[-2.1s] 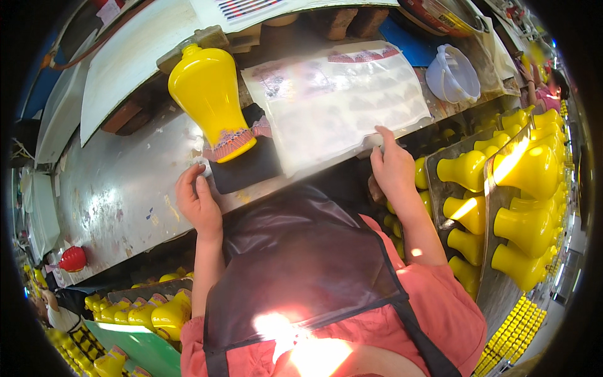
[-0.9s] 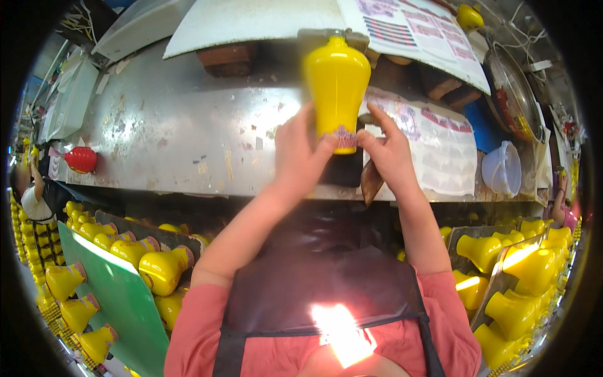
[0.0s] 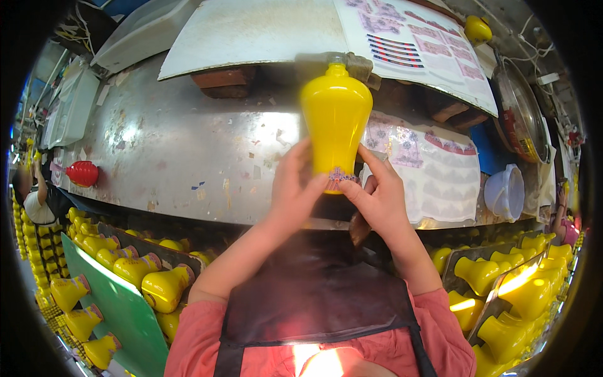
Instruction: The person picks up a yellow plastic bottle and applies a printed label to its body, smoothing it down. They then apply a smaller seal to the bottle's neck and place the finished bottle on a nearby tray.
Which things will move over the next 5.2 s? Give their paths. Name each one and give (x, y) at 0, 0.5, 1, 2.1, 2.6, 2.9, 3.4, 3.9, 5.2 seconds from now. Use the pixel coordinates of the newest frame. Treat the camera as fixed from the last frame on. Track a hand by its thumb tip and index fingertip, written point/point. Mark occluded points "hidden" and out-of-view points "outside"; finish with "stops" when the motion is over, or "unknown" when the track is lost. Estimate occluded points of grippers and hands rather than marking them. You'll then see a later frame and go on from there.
pink patterned decal strip: (338, 179) (340, 180) (338, 175) (337, 174) (339, 178) (340, 178) (335, 175) (338, 170) (340, 167)
flat brown scraper: (361, 221) (364, 216) (369, 218) (365, 220) (362, 218) (362, 217) (364, 167) (362, 169) (366, 212)
left hand: (324, 176)/(306, 140) (332, 177)/(308, 141) (314, 164)/(307, 135) (321, 167)/(308, 137) (327, 174)/(308, 140) (328, 175)/(309, 140) (329, 180)/(311, 137) (329, 178)/(311, 134) (318, 205)/(316, 171)
right hand: (342, 183)/(359, 143) (346, 183)/(361, 148) (363, 165)/(360, 143) (350, 172)/(359, 140) (345, 179)/(359, 144) (347, 179)/(360, 146) (370, 171)/(375, 146) (365, 170)/(367, 149) (370, 180)/(370, 175)

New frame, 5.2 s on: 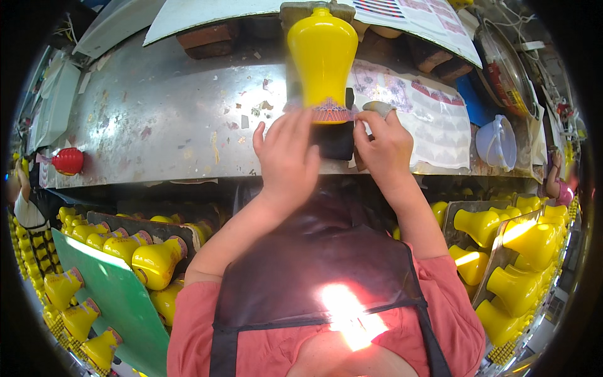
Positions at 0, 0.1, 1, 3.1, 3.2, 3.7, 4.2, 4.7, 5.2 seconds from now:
pink patterned decal strip: (330, 113) (331, 113) (329, 111) (327, 110) (327, 110) (330, 109) (333, 102) (333, 102) (331, 110)
flat brown scraper: (361, 154) (368, 149) (368, 177) (344, 161) (344, 161) (343, 154) (347, 153) (345, 154) (358, 153)
left hand: (311, 148)/(307, 110) (311, 149)/(305, 109) (314, 148)/(301, 106) (318, 133)/(299, 95) (317, 133)/(299, 95) (318, 128)/(302, 89) (326, 125)/(305, 85) (328, 134)/(305, 91) (321, 125)/(296, 76)
right hand: (361, 121)/(361, 115) (369, 119)/(368, 113) (359, 138)/(351, 116) (337, 118)/(357, 74) (336, 118)/(357, 74) (322, 115)/(354, 59) (336, 113)/(362, 58) (326, 111)/(364, 59) (338, 121)/(355, 59)

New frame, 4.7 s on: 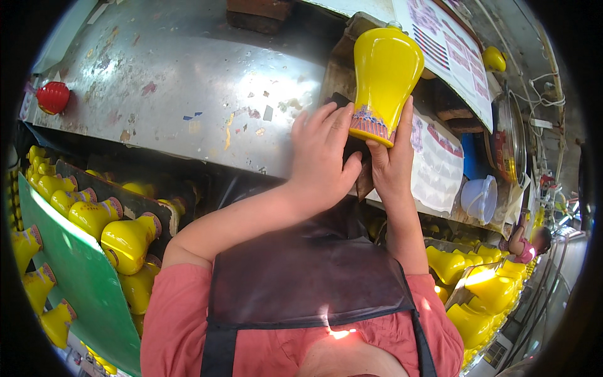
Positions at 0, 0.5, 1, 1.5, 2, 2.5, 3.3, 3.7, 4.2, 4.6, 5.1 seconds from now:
yellow vase-shaped bottle: (384, 81) (380, 81) (371, 80) stops
pink patterned decal strip: (370, 126) (364, 133) (352, 129) (361, 135) (360, 130) (360, 131) (361, 133) (352, 129) (355, 129) stops
flat brown scraper: (365, 179) (374, 180) (381, 174) (388, 182) (371, 179) (377, 183) (371, 179) (380, 179) (366, 169) (366, 187) (363, 179)
left hand: (353, 154)/(348, 107) (348, 142)/(347, 90) (355, 140)/(361, 90) (351, 137)/(342, 86) (357, 131)/(343, 78) (354, 139)/(346, 88) (361, 132)/(342, 82) (348, 142)/(349, 86) (355, 126)/(343, 81) stops
right hand: (362, 134)/(409, 97) (364, 144)/(402, 94) (367, 133)/(399, 100) (392, 131)/(376, 127) (364, 136)/(366, 122) (380, 131)/(374, 111) (374, 126)/(375, 103) (380, 127)/(372, 114) (369, 120)/(376, 117) (362, 142)/(374, 142) (365, 132)/(372, 115)

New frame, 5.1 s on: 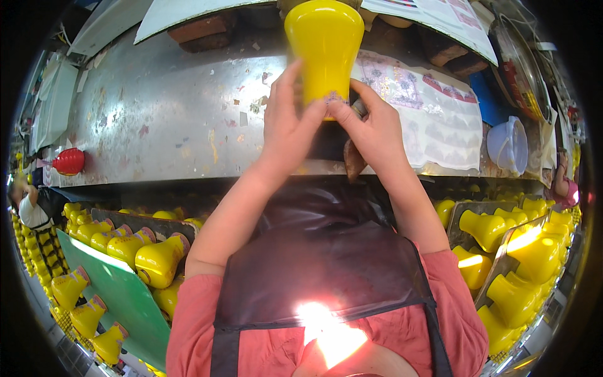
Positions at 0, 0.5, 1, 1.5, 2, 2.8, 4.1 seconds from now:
pink patterned decal strip: (332, 104) (327, 108) (327, 108) (329, 107) (328, 107) (328, 108) (313, 106)
flat brown scraper: (354, 156) (367, 152) (368, 156) (362, 156) (366, 153) (362, 152) (328, 99)
left hand: (324, 105)/(299, 64) (326, 108)/(301, 58) (314, 110)/(293, 63) (318, 101)/(294, 53) (314, 98)/(292, 56) (320, 105)/(294, 65) (335, 113)/(305, 65)
right hand: (337, 107)/(347, 86) (344, 92)/(342, 79) (351, 102)/(345, 78) (339, 103)/(341, 73) (344, 97)/(342, 73) (341, 100)/(341, 74) (341, 108)/(328, 90)

